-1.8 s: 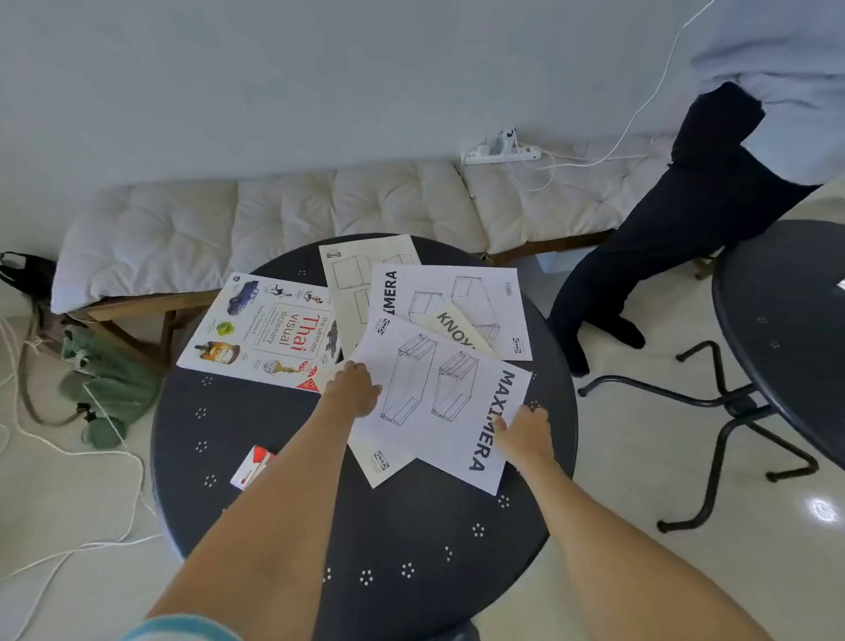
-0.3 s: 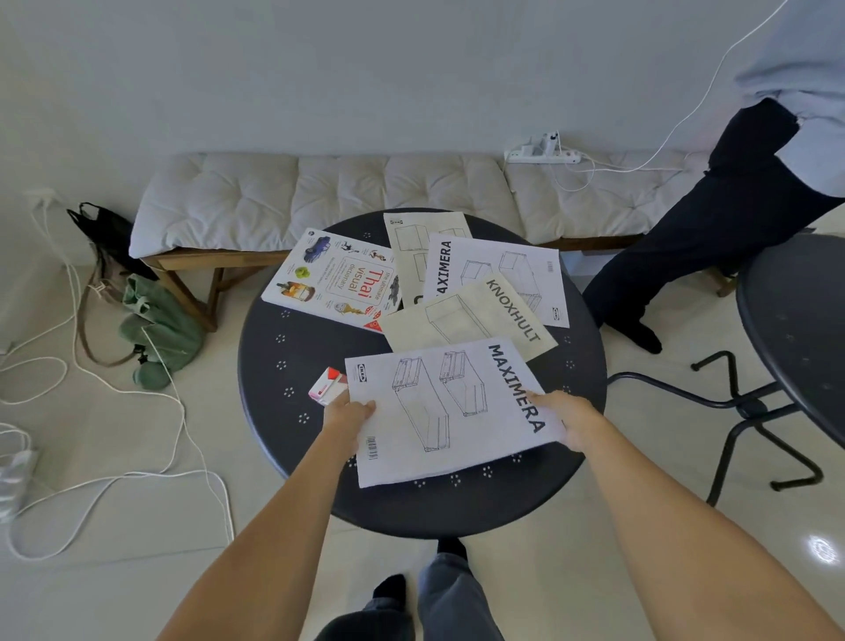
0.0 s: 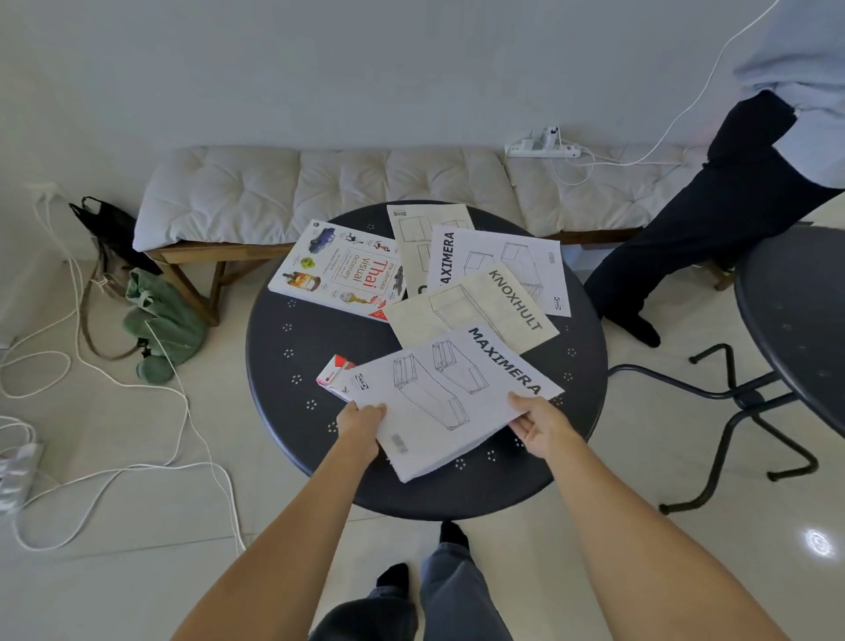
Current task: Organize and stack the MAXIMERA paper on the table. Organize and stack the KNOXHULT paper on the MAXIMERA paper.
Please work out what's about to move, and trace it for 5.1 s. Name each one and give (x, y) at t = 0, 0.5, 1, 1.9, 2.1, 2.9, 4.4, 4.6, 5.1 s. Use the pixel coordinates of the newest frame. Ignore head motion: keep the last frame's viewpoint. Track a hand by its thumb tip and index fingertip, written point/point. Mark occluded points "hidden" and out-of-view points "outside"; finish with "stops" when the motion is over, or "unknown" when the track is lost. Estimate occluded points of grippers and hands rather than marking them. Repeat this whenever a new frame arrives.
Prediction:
white MAXIMERA manual: (445, 395) (455, 413) (450, 432) (444, 439) (444, 439) (444, 439) (444, 439) (444, 439) hidden
cream KNOXHULT manual: (469, 313) (469, 313) (469, 313) (462, 332) (458, 337) (465, 310) (456, 395) (453, 426) (448, 428)
left hand: (383, 410)/(378, 398) (391, 419)/(389, 410) (400, 438)/(392, 429) (419, 308)/(407, 295) (432, 303)/(418, 286) (450, 257)/(450, 251) (403, 383)/(398, 381) (397, 414)/(394, 411) (394, 417)/(385, 410)
right hand: (503, 403)/(506, 399) (511, 420)/(499, 409) (496, 417)/(502, 418) (521, 351)/(520, 357) (527, 349)/(525, 355) (505, 328)/(512, 336) (499, 378)/(494, 373) (494, 402)/(492, 395) (494, 413)/(498, 401)

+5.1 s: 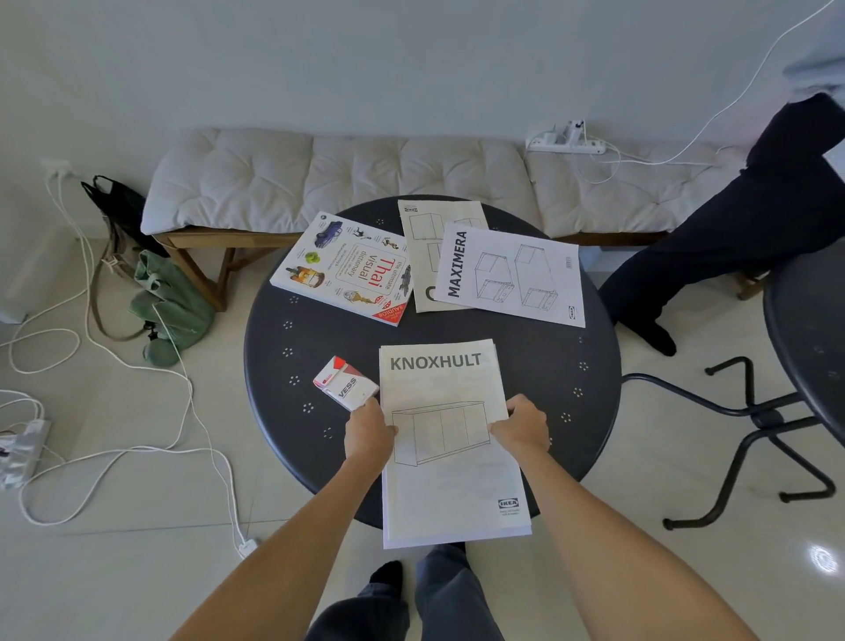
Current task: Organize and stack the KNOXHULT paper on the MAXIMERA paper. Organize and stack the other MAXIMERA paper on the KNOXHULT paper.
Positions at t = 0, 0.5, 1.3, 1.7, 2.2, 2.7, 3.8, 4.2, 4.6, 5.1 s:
white MAXIMERA manual: (510, 272) (510, 272) (511, 274) (498, 283) (453, 309) (449, 382) (449, 436) (447, 456) stops
cream METOD manual: (426, 247) (426, 247) (426, 247) (426, 247) (426, 247) (426, 247) (426, 247) (426, 247) (426, 247) (462, 247)
left hand: (392, 425)/(384, 417) (423, 336)/(420, 339) (448, 290)/(432, 294) (434, 281)/(428, 277) (432, 325)/(421, 309) (401, 395)/(408, 365) (394, 429)/(382, 425) (403, 326)/(397, 336) (416, 293)/(403, 294) (438, 298)/(422, 299)
right hand: (497, 428)/(502, 414) (537, 357)/(548, 351) (572, 311)/(580, 318) (553, 327)/(552, 325) (473, 366)/(472, 356) (501, 392)/(494, 384) (501, 420)/(509, 423) (512, 357)/(520, 368) (510, 303)/(524, 298) (513, 298)/(513, 304)

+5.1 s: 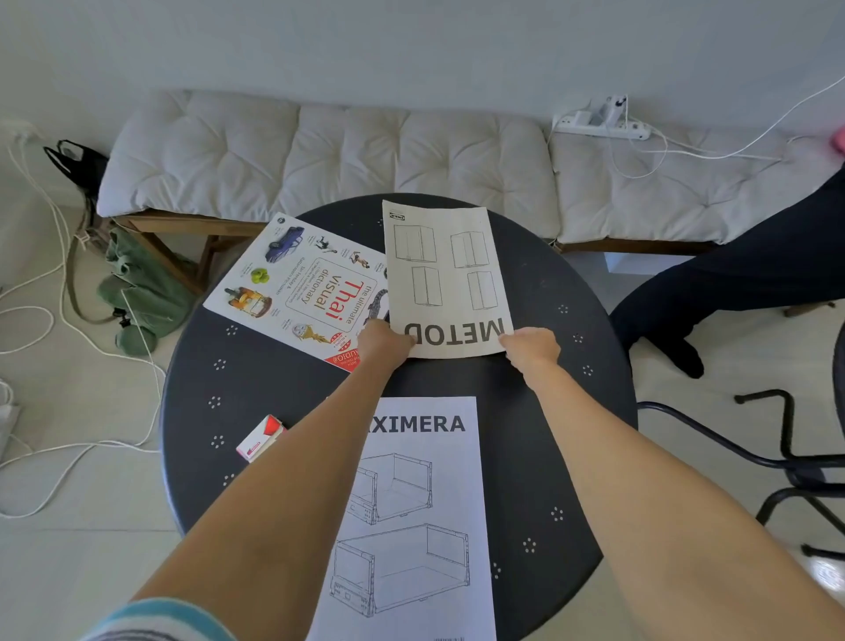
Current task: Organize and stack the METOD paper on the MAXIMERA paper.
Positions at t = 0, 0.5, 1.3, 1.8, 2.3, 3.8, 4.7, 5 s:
cream METOD manual: (444, 279) (442, 305) (383, 450) (363, 517) (396, 474) (407, 524) (411, 520) (411, 520)
left hand: (412, 336)/(395, 333) (404, 328)/(385, 326) (302, 475)/(317, 449) (254, 521)/(276, 495) (293, 469)/(297, 444) (331, 512)/(325, 503) (213, 361)/(213, 356) (209, 322)/(197, 319)
right hand: (508, 342)/(508, 346) (483, 381)/(482, 366) (443, 477)/(446, 465) (468, 534)/(469, 516) (468, 533)/(470, 526) (466, 544)/(466, 531) (389, 408)/(394, 422) (350, 356)/(364, 366)

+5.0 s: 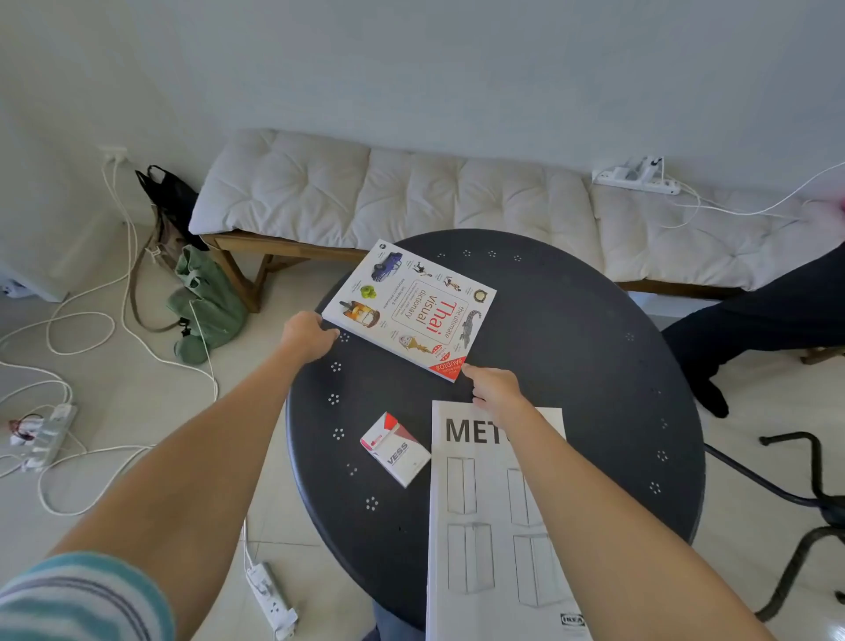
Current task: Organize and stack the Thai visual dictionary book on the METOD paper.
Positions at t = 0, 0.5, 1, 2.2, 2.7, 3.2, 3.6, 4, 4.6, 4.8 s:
cream METOD manual: (502, 522) (502, 522) (502, 522) (502, 522) (502, 522) (502, 522) (506, 413) (542, 386) (550, 351) (552, 362)
Thai visual dictionary book: (411, 309) (413, 307) (431, 305) (503, 491) (510, 537) (506, 538) (513, 543) (532, 516) (540, 438) (542, 439)
left hand: (336, 328)/(320, 326) (350, 299)/(333, 319) (380, 317)/(373, 321) (455, 495)/(447, 484) (464, 556)/(441, 551) (470, 537)/(420, 509) (465, 552)/(459, 523) (478, 532)/(471, 493) (478, 455)/(469, 419) (480, 456)/(472, 420)
right hand: (458, 365)/(467, 375) (450, 348)/(462, 354) (488, 343)/(491, 348) (558, 483)/(548, 473) (543, 529)/(559, 508) (539, 534)/(580, 530) (544, 562)/(556, 545) (569, 546)/(570, 516) (588, 464)/(595, 434) (589, 464)/(597, 436)

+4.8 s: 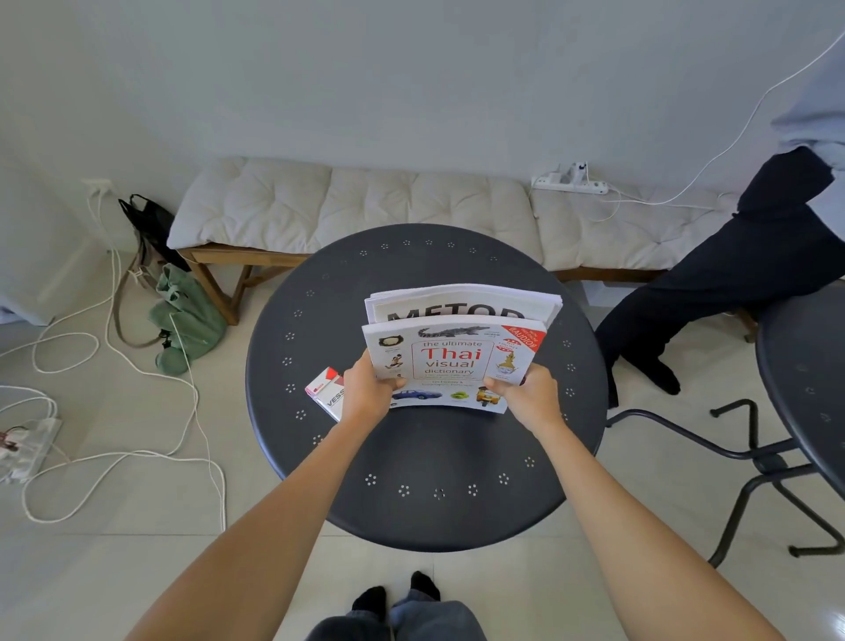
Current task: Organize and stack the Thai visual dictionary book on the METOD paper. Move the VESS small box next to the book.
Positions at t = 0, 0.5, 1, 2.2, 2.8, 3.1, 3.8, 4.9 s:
cream METOD manual: (458, 308) (466, 319) (451, 266) (377, 240) (373, 232) stops
Thai visual dictionary book: (446, 363) (458, 369) (449, 337) (377, 285) stops
small red and white VESS box: (329, 394) (329, 394) (329, 394) (329, 394) (329, 394) (329, 394) (344, 388) (456, 268)
left hand: (398, 382)/(392, 356) (408, 387)/(397, 355) (401, 360)/(395, 337) (342, 291)/(329, 286) (334, 288)/(326, 290) (317, 327)/(311, 309) (313, 356)/(303, 331) (397, 369)/(400, 341)
right hand: (486, 382)/(495, 363) (492, 394)/(500, 372) (489, 365)/(490, 349) (411, 294)/(418, 299) (413, 294)/(426, 288) (379, 318)/(393, 313) (334, 406)/(359, 376) (442, 272)/(467, 273)

